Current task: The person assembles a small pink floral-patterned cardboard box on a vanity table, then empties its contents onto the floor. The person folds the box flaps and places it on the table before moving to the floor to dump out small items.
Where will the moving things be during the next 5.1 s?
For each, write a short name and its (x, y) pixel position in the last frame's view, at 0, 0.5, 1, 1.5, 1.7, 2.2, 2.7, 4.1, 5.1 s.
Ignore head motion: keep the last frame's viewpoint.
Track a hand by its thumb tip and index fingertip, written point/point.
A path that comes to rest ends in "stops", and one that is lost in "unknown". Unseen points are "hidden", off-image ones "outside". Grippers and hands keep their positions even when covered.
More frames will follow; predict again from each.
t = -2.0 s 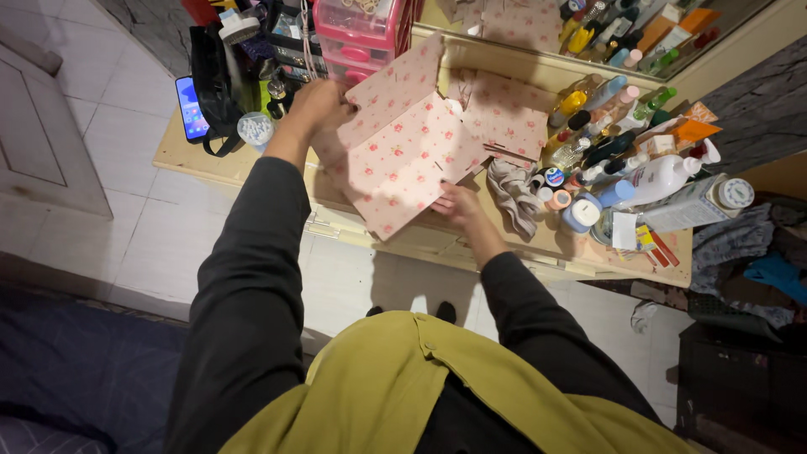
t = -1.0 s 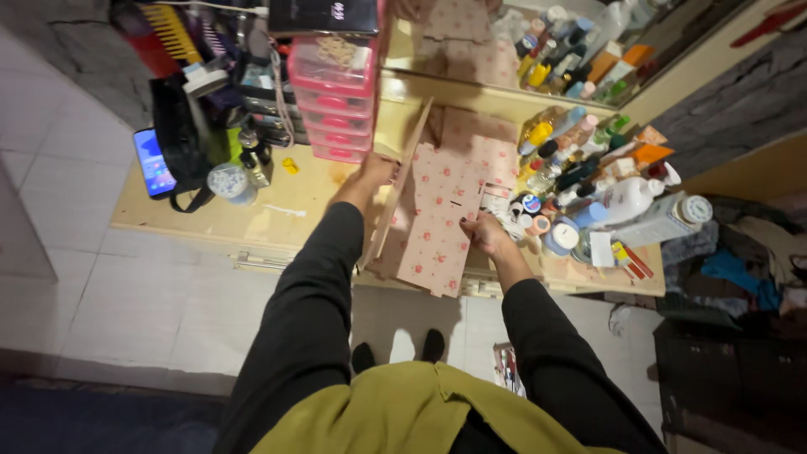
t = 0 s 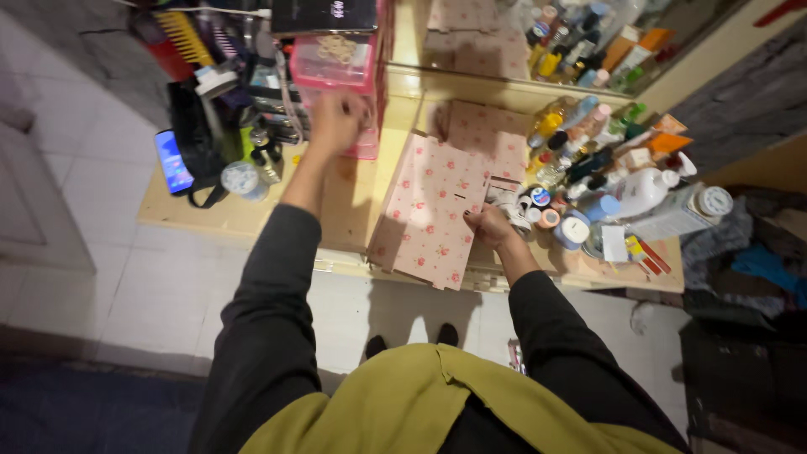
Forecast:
large pink floral panel: (393, 195) (392, 182) (397, 190) (405, 180) (407, 173) (397, 185) (392, 199) (348, 195) (330, 208)
narrow pink floral panel with slot: (439, 212) (445, 213) (432, 217) (435, 221) (436, 223) (436, 219) (439, 219) (462, 153) (455, 139)
pink floral panel with rectangular cutout: hidden hidden hidden hidden hidden hidden hidden (393, 241) (374, 249)
left hand: (356, 111)/(360, 114) (333, 26)/(336, 20) (379, 218)/(379, 221) (382, 225)/(381, 228) (380, 225)/(380, 224) (334, 136)/(339, 139) (323, 25)/(328, 19) (323, 201)/(326, 180) (333, 201)/(327, 176)
right hand: (465, 214)/(461, 204) (465, 213)/(462, 203) (465, 212)/(461, 203) (468, 212)/(463, 202) (467, 212)/(462, 202) (465, 211)/(462, 201) (466, 210)/(464, 201) (473, 163)/(479, 155) (402, 264)/(401, 255)

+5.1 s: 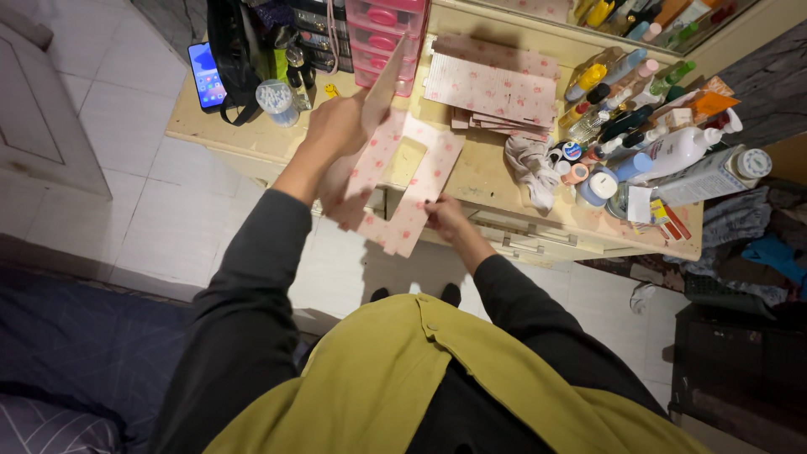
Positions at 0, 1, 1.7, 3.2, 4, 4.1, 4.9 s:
large pink floral panel: (371, 124) (444, 122) (420, 136) (461, 124) (452, 118) (452, 120) (459, 112)
pink floral panel with rectangular cutout: (403, 180) (478, 156) (470, 151) (489, 196) (487, 183) stops
left hand: (375, 115)/(370, 90) (415, 126)/(407, 111) (410, 109)/(420, 105) (408, 125)/(407, 115) (409, 174)/(410, 181) (416, 172)/(409, 182) (409, 167)/(406, 147)
right hand: (425, 205)/(424, 196) (505, 161)/(502, 149) (510, 157)/(505, 143) (500, 159)/(497, 143) (496, 155)/(493, 143) (494, 155)/(492, 144) (491, 157)/(487, 142)

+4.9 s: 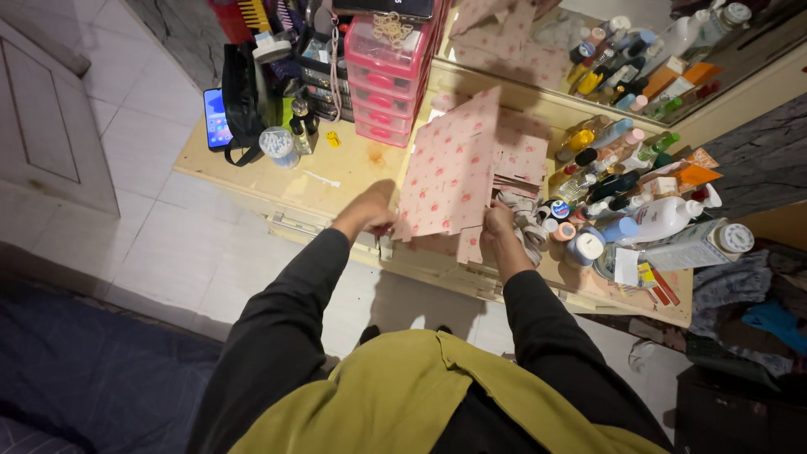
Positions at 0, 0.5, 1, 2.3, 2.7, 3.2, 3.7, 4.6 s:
large pink floral panel: (450, 168) (451, 169) (449, 171) (411, 123) (430, 145) (469, 161) (477, 153) (484, 159)
pink floral panel with rectangular cutout: (469, 240) (469, 240) (469, 239) (500, 157) (473, 113) stops
left hand: (396, 218)/(396, 198) (380, 21)/(380, 28) (423, 121)/(415, 80) (385, 191)/(375, 205) (402, 185)/(405, 197) (422, 159)/(423, 161) (427, 148)/(424, 147) (587, 316)/(597, 323)
right hand: (481, 210)/(478, 196) (483, 211)/(479, 198) (481, 208)/(479, 196) (513, 177)/(519, 168) (481, 174)/(464, 172) (532, 185)/(515, 181) (509, 212)/(510, 203) outside

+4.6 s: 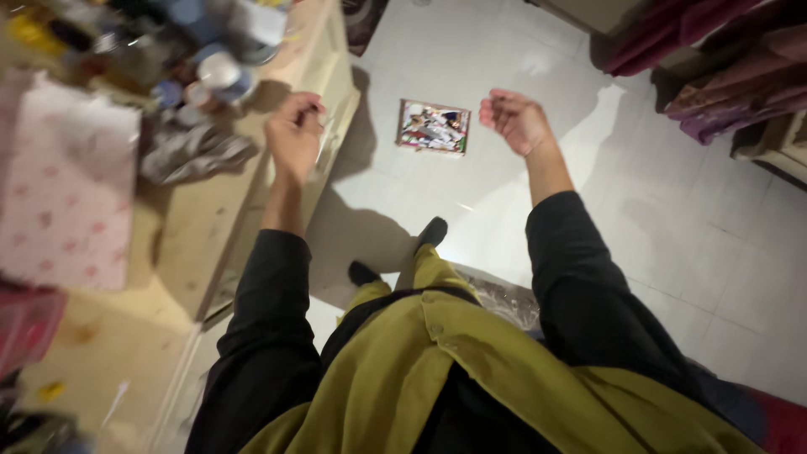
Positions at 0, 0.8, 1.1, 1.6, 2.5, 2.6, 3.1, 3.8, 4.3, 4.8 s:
crumpled whitish cloth: (198, 151) (198, 151) (181, 146) (175, 145) (138, 117) (160, 98) (388, 24) (516, 4) (515, 40) (492, 72)
left hand: (310, 109)/(317, 101) (355, 147)/(360, 142) (261, 192)/(266, 184) (166, 192)/(140, 175) (172, 184)/(154, 165) (183, 174)/(159, 141) (388, 43)/(383, 35) (512, 24)/(508, 25) (493, 84)/(486, 80) (468, 150)/(460, 155)
right hand: (503, 101)/(493, 92) (346, 97)/(337, 89) (214, 155)/(170, 135) (191, 143)/(174, 141) (154, 81)/(117, 72) (187, 67)/(148, 51) (416, 29)/outside (517, 40)/(504, 3) (510, 49)/(495, 38) (486, 76)/(476, 69)

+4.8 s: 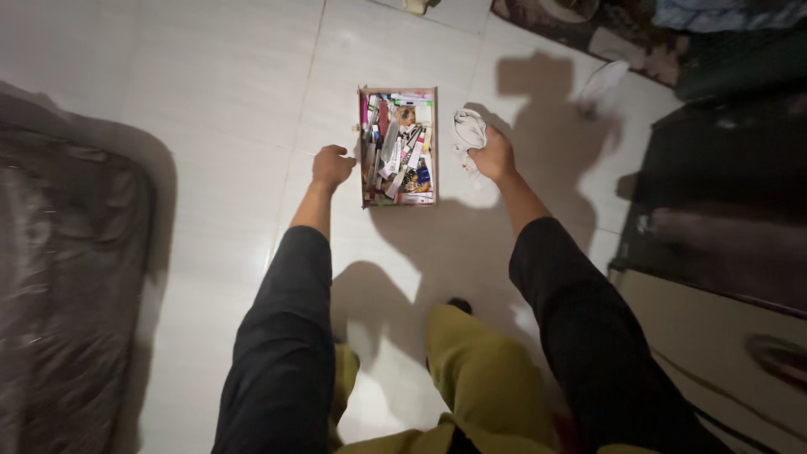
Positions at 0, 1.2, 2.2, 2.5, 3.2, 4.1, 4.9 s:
crumpled whitish cloth: (470, 139) (443, 168) stops
pink floral drawer box: (398, 146) (386, 129) (411, 106) (419, 98) (387, 101) (378, 111) (363, 109)
bunch of pens, sachets and small items: (398, 148) (386, 151) (414, 174) (414, 192) stops
left hand: (355, 161)/(345, 152) (365, 159)/(359, 152) (410, 152)/(389, 137) (411, 154)/(395, 137) (391, 145)/(382, 135) (385, 158)/(360, 136) (342, 153)/(330, 130)
right hand: (471, 149)/(478, 130) (421, 155)/(419, 146) (423, 140)/(419, 128) (421, 146)/(420, 135) (429, 146)/(427, 132) (386, 144)/(373, 133) (425, 128)/(418, 126)

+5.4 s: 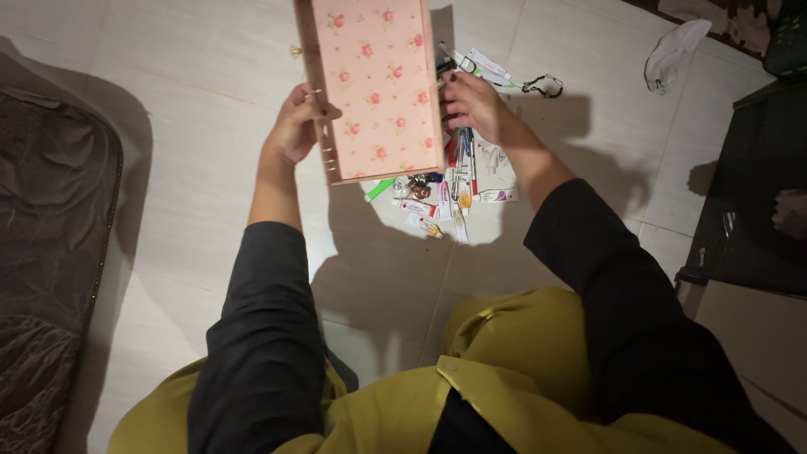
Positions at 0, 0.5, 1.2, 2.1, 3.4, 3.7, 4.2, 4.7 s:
pink floral drawer box: (372, 86) (407, 78) (382, 84) (380, 74) (384, 66) (383, 89) (393, 105) (390, 126)
left hand: (319, 112)/(322, 90) (367, 102)/(357, 84) (339, 110)/(346, 97) (328, 88)/(334, 74) (341, 65)/(324, 48) (330, 105)/(332, 87) (337, 122)/(347, 108) (332, 131)/(345, 120)
right hand: (452, 89)/(444, 84) (466, 79)/(451, 79) (453, 87)/(447, 85) (479, 72)/(479, 60) (451, 80)/(451, 82) (478, 57)/(484, 46) (480, 38)/(479, 25) (477, 57)/(479, 49)

